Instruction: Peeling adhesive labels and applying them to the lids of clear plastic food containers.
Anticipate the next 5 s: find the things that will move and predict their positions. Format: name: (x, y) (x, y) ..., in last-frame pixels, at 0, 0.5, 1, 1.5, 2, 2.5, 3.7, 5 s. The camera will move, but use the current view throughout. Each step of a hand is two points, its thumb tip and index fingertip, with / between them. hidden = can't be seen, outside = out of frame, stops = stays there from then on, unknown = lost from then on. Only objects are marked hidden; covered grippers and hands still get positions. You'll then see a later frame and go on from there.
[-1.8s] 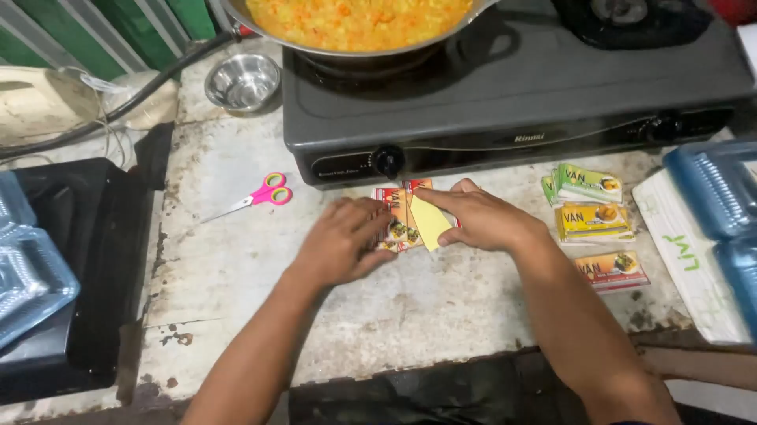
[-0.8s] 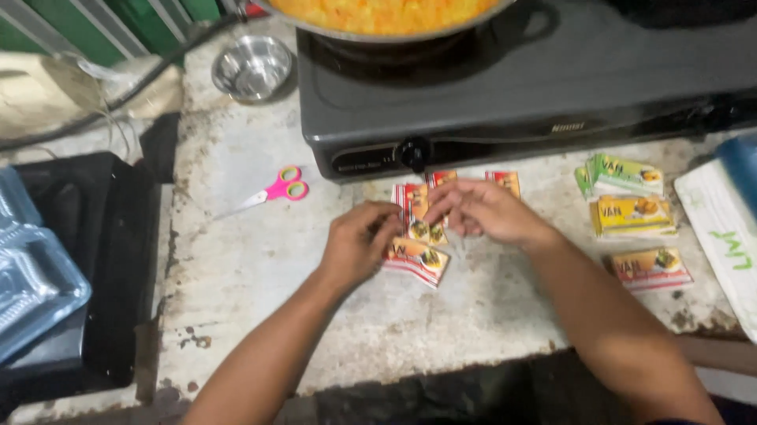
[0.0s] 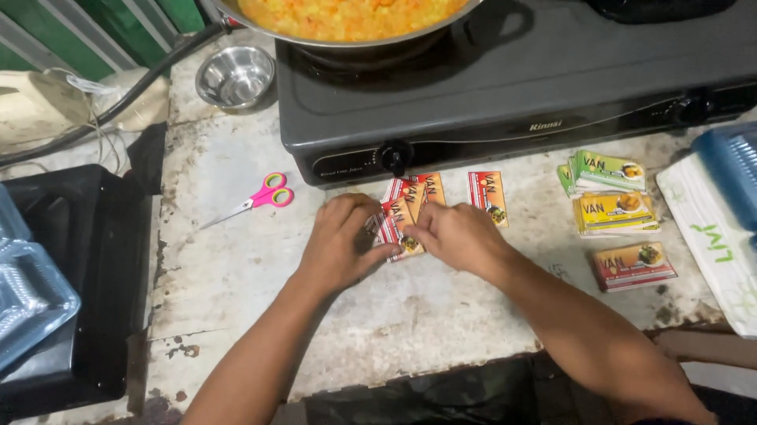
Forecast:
bunch of red VAN labels: (403, 218) (397, 221) (390, 221) (389, 231) (400, 226) (431, 203) (431, 197) (409, 230)
left hand: (398, 248)/(381, 212) (395, 248)/(382, 202) (388, 245)/(372, 198) (390, 251)/(366, 198) (401, 255)/(366, 190) (383, 254)/(366, 213) (403, 276)/(379, 199) (409, 254)/(399, 214)
right hand: (414, 232)/(426, 236) (409, 231)/(405, 185) (395, 236)/(407, 186) (400, 228)/(413, 181) (408, 235)/(404, 191) (436, 200)/(439, 171) (433, 192)/(438, 167) (427, 207)/(411, 195)

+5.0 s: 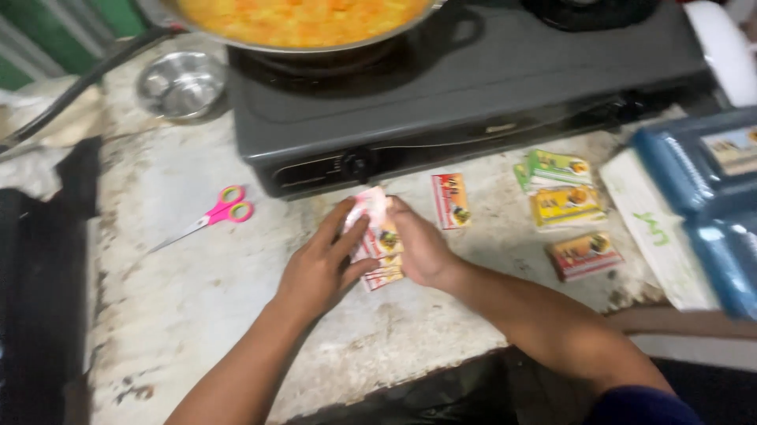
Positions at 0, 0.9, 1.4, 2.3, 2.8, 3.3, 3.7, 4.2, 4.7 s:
bunch of red VAN labels: (376, 236) (343, 230) (346, 229) (353, 226) (341, 229) (354, 228) (366, 231) (369, 223) (349, 236)
red VAN label: (451, 201) (451, 201) (451, 201) (453, 201) (446, 203) (385, 231) hidden hidden hidden
left hand: (378, 261)/(365, 221) (346, 239)/(356, 223) (337, 230)/(342, 229) (342, 237)/(348, 225) (342, 236)/(346, 232) (354, 239)/(358, 222) (353, 238)/(354, 223) (344, 235)/(351, 219) (346, 239)/(357, 226)
right hand: (393, 211)/(376, 200) (376, 248)/(366, 221) (423, 213)/(414, 182) (457, 236)/(457, 178) (462, 223)/(460, 186) (391, 226)/(388, 198) (372, 245)/(370, 220) (367, 236)/(363, 221) (370, 238)/(368, 230)

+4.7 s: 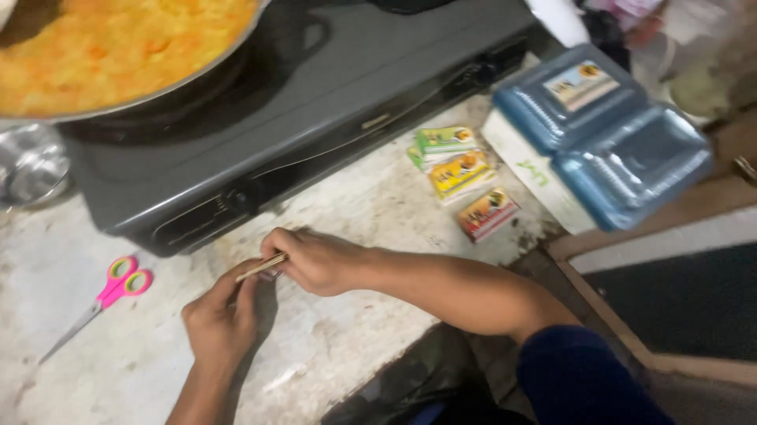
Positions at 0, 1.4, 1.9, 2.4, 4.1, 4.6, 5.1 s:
bunch of red VAN labels: (261, 267) (484, 216) stops
clear plastic clamshell container: outside outside outside outside hidden (293, 345) (302, 340)
right hand: (277, 265)/(272, 257) (507, 203)/(481, 191) (468, 128)/(440, 87) (387, 228)/(339, 193) (399, 375)/(385, 345) (514, 245)/(515, 225) (589, 223)/(624, 154)

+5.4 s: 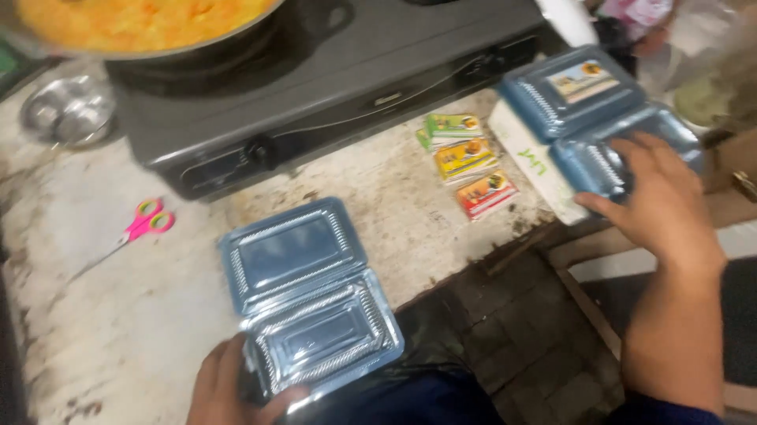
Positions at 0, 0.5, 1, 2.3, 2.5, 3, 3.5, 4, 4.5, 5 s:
clear plastic clamshell container: (310, 297) (313, 296) (323, 287) (323, 284) stops
yellow VAN label: (466, 158) (466, 158) (466, 158) (457, 163) (467, 140) (299, 161) (300, 194) (293, 204) (268, 187) (288, 172)
left hand: (305, 395)/(245, 334) (327, 386)/(260, 330) (341, 375)/(273, 324) (339, 370)/(276, 321) (319, 378)/(257, 319) (285, 190)/(266, 176) (255, 197)/(258, 184) (257, 200)/(248, 190) (291, 209)/(281, 197) (286, 213)/(291, 207)
right hand: (580, 199)/(614, 143) (463, 214)/(486, 175) (469, 215)/(488, 183) (443, 169)/(470, 135) (449, 158)/(465, 122) (292, 203)/(299, 139) (318, 179)/(318, 168) (314, 192)/(315, 181) (307, 205)/(303, 191) (307, 212)/(307, 206)

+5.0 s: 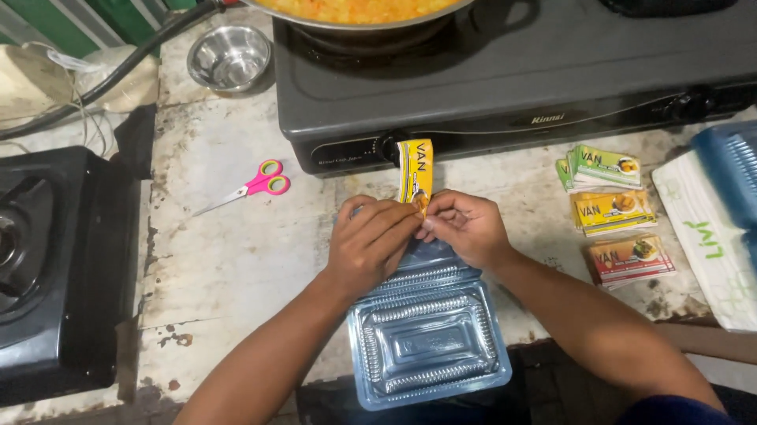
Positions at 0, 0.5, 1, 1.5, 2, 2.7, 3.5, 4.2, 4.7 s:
yellow VAN label: (415, 174) (412, 175) (407, 186) (408, 185) (408, 185) (408, 186) (414, 194) (422, 191) (421, 186)
left hand: (415, 226)/(423, 221) (420, 225)/(424, 220) (424, 229)/(425, 228) (424, 228)/(426, 225) (419, 225)/(423, 222) (421, 224)/(423, 221) (408, 226)/(410, 230) (419, 224)/(422, 230) (419, 225)/(417, 219)

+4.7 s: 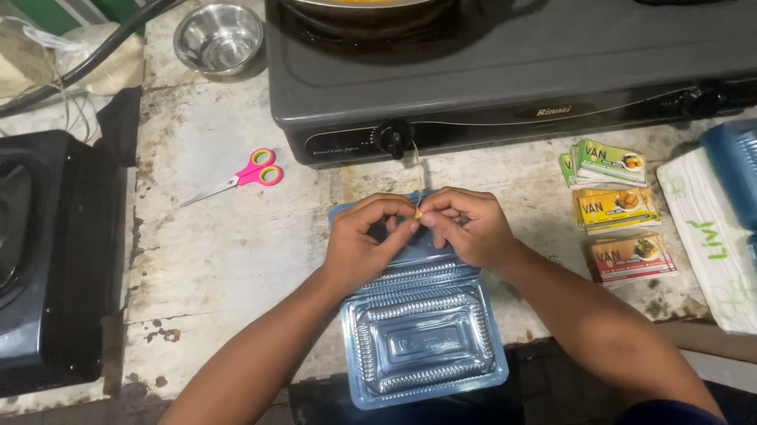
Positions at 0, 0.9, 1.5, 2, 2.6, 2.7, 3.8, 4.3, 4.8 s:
yellow VAN label: (420, 179) (423, 181) (379, 213) (400, 213) (400, 219) (400, 218) (406, 236) stops
pale yellow backing paper: hidden hidden (483, 189) (470, 173) stops
left hand: (417, 221)/(415, 215) (416, 220)/(419, 224) (357, 214)/(356, 214) (405, 228)/(404, 224) (374, 236)/(367, 224) (373, 236)/(368, 222) (377, 250)/(366, 240) stops
right hand: (425, 215)/(421, 217) (422, 220)/(422, 218) (530, 190)/(532, 196) (418, 257)/(424, 231) (441, 217)/(438, 214) (442, 220)/(439, 214) (437, 241)/(448, 244) stops

